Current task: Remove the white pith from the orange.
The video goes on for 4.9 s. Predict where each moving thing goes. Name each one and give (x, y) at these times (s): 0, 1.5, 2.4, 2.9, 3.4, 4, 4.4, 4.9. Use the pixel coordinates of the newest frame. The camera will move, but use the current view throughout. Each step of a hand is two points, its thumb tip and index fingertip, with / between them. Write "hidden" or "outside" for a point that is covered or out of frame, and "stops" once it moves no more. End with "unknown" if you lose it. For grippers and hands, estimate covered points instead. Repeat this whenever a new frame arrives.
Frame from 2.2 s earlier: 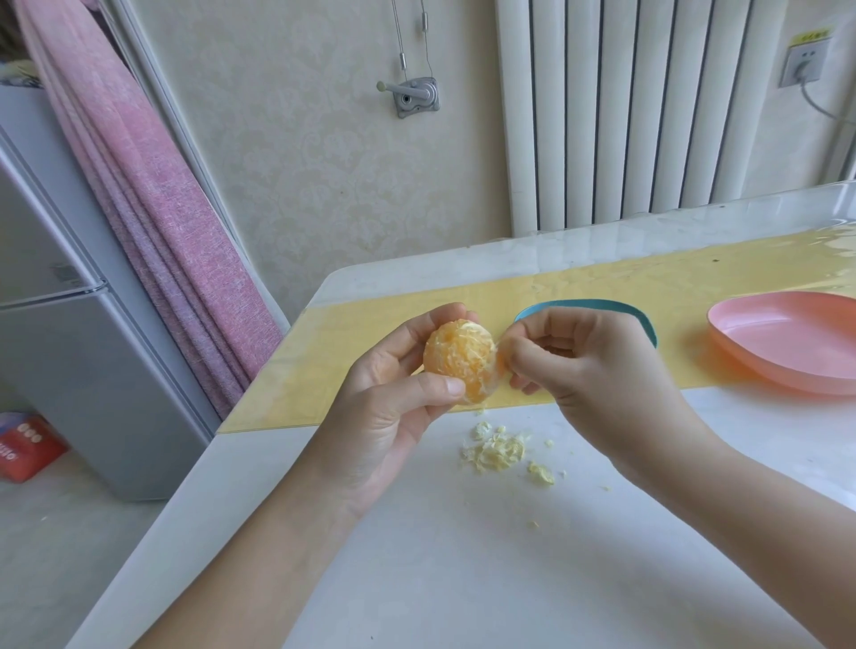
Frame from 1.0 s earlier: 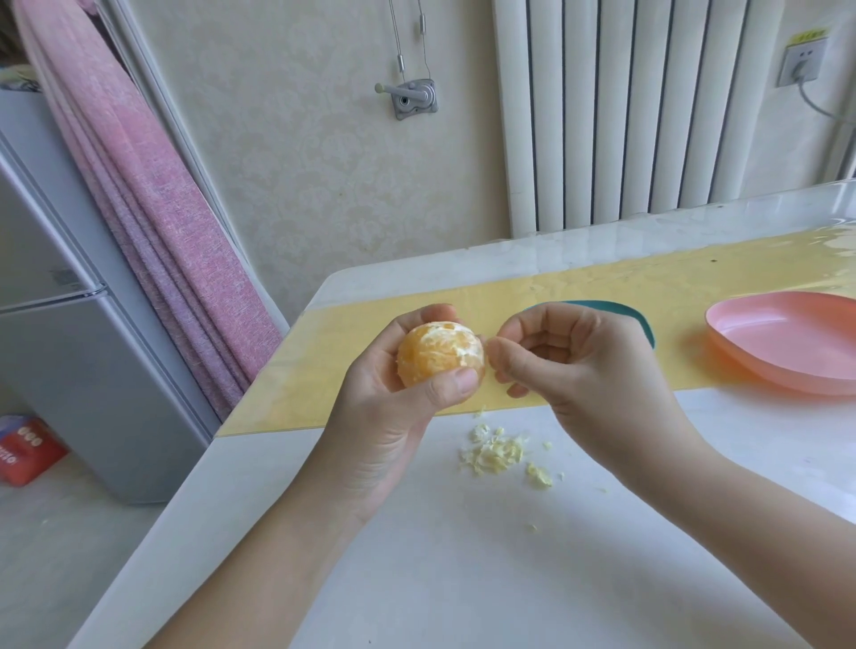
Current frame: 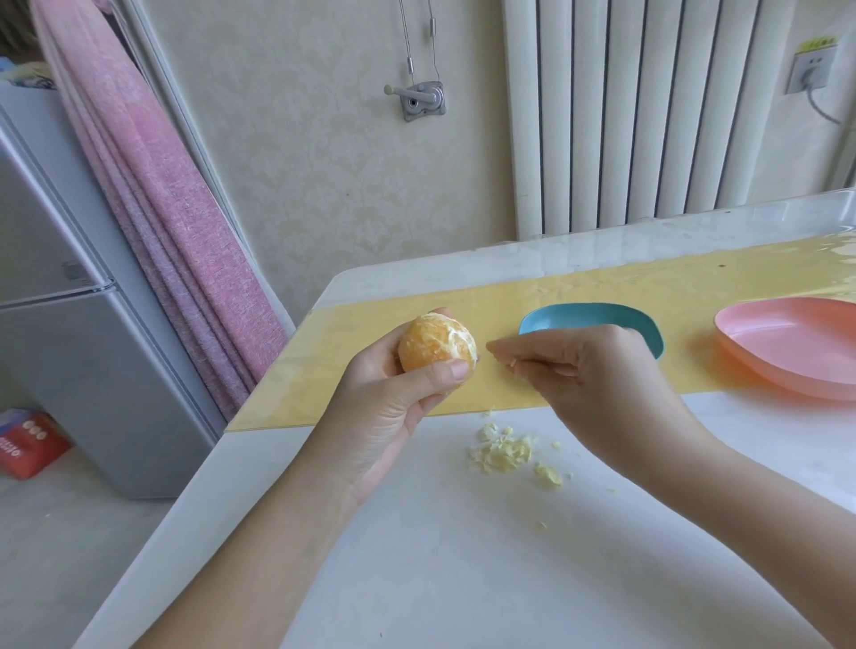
peeled orange: (437, 348) (475, 382) (466, 360) (450, 343) (457, 350) (457, 345) (431, 336) (435, 342)
left hand: (472, 375)/(457, 320) (506, 420)/(496, 353) (509, 396)/(488, 323) (500, 373)/(482, 331) (457, 333)/(489, 330) (464, 337)/(484, 331) (426, 314)/(453, 313) (426, 324)/(444, 328)
right hand: (516, 368)/(488, 358) (512, 383)/(516, 379) (503, 362)/(509, 364) (502, 338)/(496, 346) (480, 367)/(479, 335) (489, 368)/(492, 379) (488, 357)/(499, 378) (515, 389)/(484, 380)

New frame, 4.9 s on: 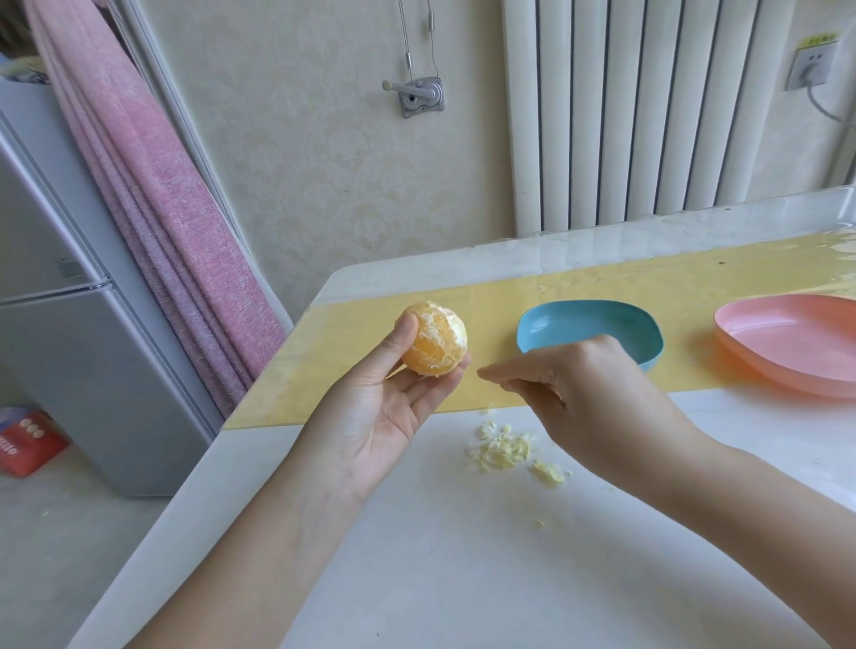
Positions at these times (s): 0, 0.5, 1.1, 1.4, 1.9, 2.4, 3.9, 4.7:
peeled orange: (432, 339) (445, 344) (462, 354) (472, 360) (473, 351) (459, 340) (463, 346) (476, 368)
left hand: (423, 321)/(441, 325) (450, 351)/(463, 332) (474, 370)/(467, 321) (496, 386)/(476, 321) (478, 377)/(477, 307) (463, 332)/(489, 317) (463, 325)/(498, 343) (479, 332)/(506, 373)
right hand: (514, 387)/(482, 378) (489, 389)/(509, 390) (501, 347)/(491, 348) (524, 346)/(523, 361) (516, 350)/(516, 363) (483, 371)/(479, 322) (503, 354)/(523, 366) (510, 346)/(506, 345)

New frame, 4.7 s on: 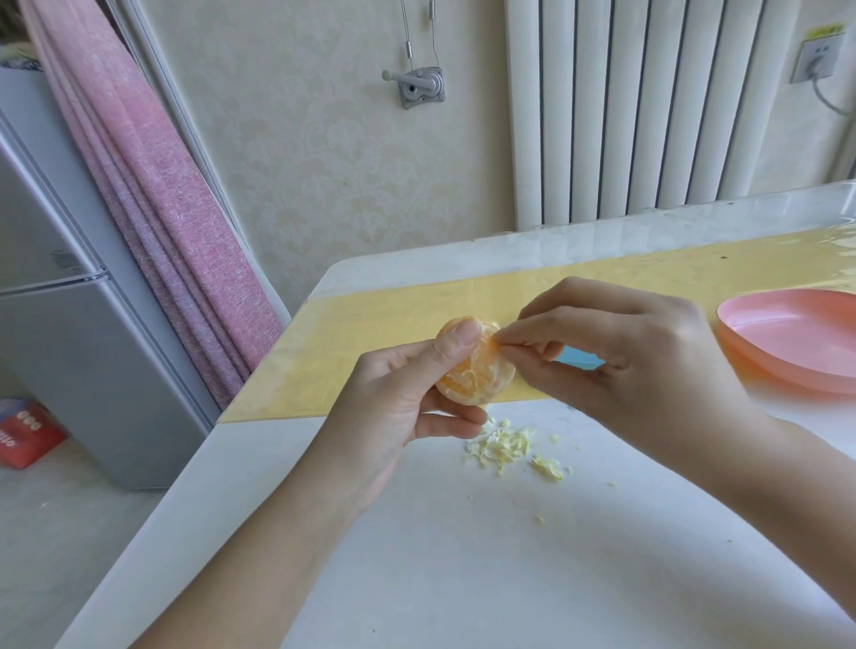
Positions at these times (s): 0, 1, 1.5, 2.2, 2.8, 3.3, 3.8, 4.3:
peeled orange: (475, 361) (455, 346) (437, 342) (444, 335) (454, 347) (450, 338) (471, 348) (472, 353)
left hand: (479, 324)/(506, 367) (449, 313)/(485, 345) (423, 309)/(464, 341) (428, 315)/(459, 334) (454, 346)/(462, 338) (437, 315)/(458, 321) (466, 347)/(480, 328) (492, 378)/(490, 318)
right hand: (510, 339)/(506, 338) (501, 347)/(502, 353) (514, 370)/(536, 364) (508, 379)/(505, 381) (514, 364)/(511, 355) (506, 347)/(491, 340) (512, 337)/(507, 338) (517, 341)/(517, 351)

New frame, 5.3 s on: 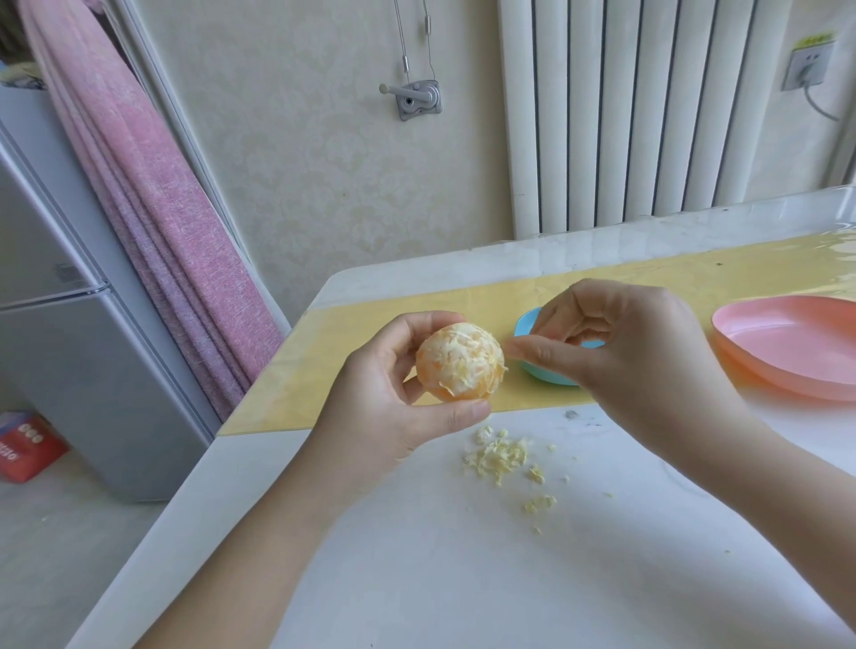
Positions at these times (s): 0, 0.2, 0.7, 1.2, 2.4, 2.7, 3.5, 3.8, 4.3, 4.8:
peeled orange: (460, 363) (454, 361) (449, 357) (440, 356) (451, 352) (457, 358) (432, 344) (441, 351) stops
left hand: (497, 419)/(473, 326) (499, 412)/(463, 328) (501, 398)/(458, 318) (509, 382)/(437, 320) (518, 379)/(454, 305) (516, 382)/(463, 319) (482, 378)/(434, 307) (498, 386)/(443, 314) (508, 394)/(464, 315) (511, 382)/(458, 310)
right hand: (503, 349)/(547, 357) (499, 368)/(537, 352) (490, 341)/(492, 340) (472, 366)/(477, 357) (495, 356)/(500, 355) (500, 362)/(508, 365) (496, 365)/(508, 363) (498, 354)/(496, 335) (488, 361)/(487, 349) (486, 356)/(496, 355)

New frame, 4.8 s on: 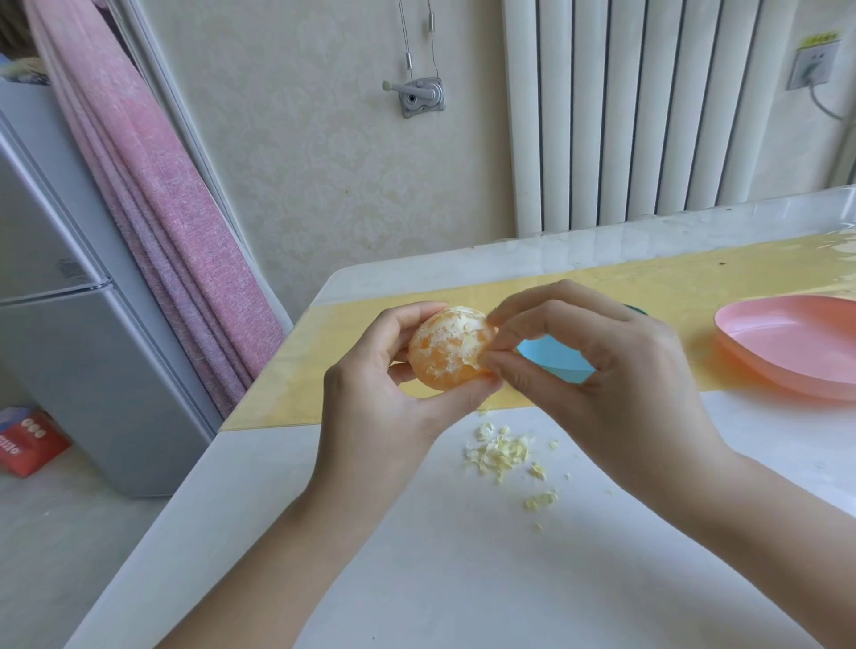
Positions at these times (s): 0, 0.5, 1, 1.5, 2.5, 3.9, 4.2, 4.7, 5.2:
peeled orange: (451, 348) (442, 345) (447, 342) (445, 345) (464, 340) (455, 331) stops
left hand: (513, 378)/(461, 307) (500, 373)/(442, 297) (503, 371)/(446, 298) (500, 373)/(445, 304) (499, 379)/(460, 283) (506, 364)/(444, 280) (501, 362)/(434, 282) (500, 361)/(429, 285) (504, 363)/(440, 288)
right hand: (489, 352)/(499, 351) (495, 356)/(500, 358) (503, 350)/(512, 357) (501, 351)/(510, 360) (525, 352)/(526, 356) (497, 347)/(534, 350) (497, 344)/(536, 341) (486, 347)/(525, 333) (492, 363)/(511, 355)

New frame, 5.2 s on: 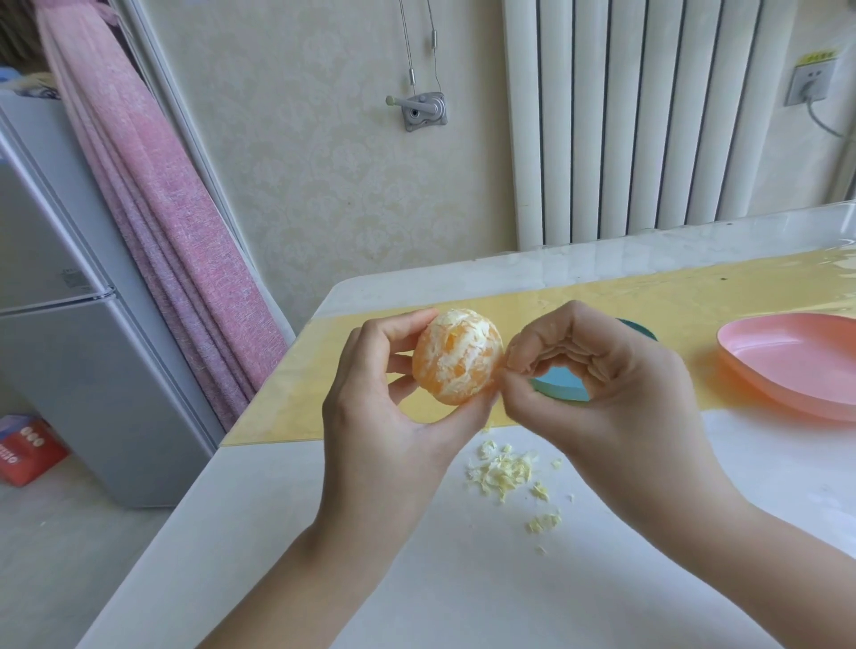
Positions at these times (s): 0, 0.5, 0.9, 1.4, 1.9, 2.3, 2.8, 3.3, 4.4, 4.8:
peeled orange: (457, 356) (426, 350) (436, 360) (444, 375) (446, 376) (441, 368) (448, 376) (457, 368) (477, 377) (460, 367)
left hand: (508, 385)/(444, 309) (462, 381)/(421, 313) (473, 389)/(438, 331) (496, 402)/(430, 345) (476, 403)/(449, 319) (481, 392)/(447, 321) (469, 401)/(444, 324) (504, 396)/(463, 318) (467, 375)/(498, 352) (454, 361)/(489, 349)
right hand: (496, 385)/(515, 377) (531, 381)/(538, 380) (510, 381)/(490, 375) (489, 383)/(478, 369) (490, 392)/(480, 389) (485, 382)/(477, 373) (488, 390)/(483, 395) (512, 359)/(512, 370) (496, 417)/(506, 383) (491, 383)/(510, 391)

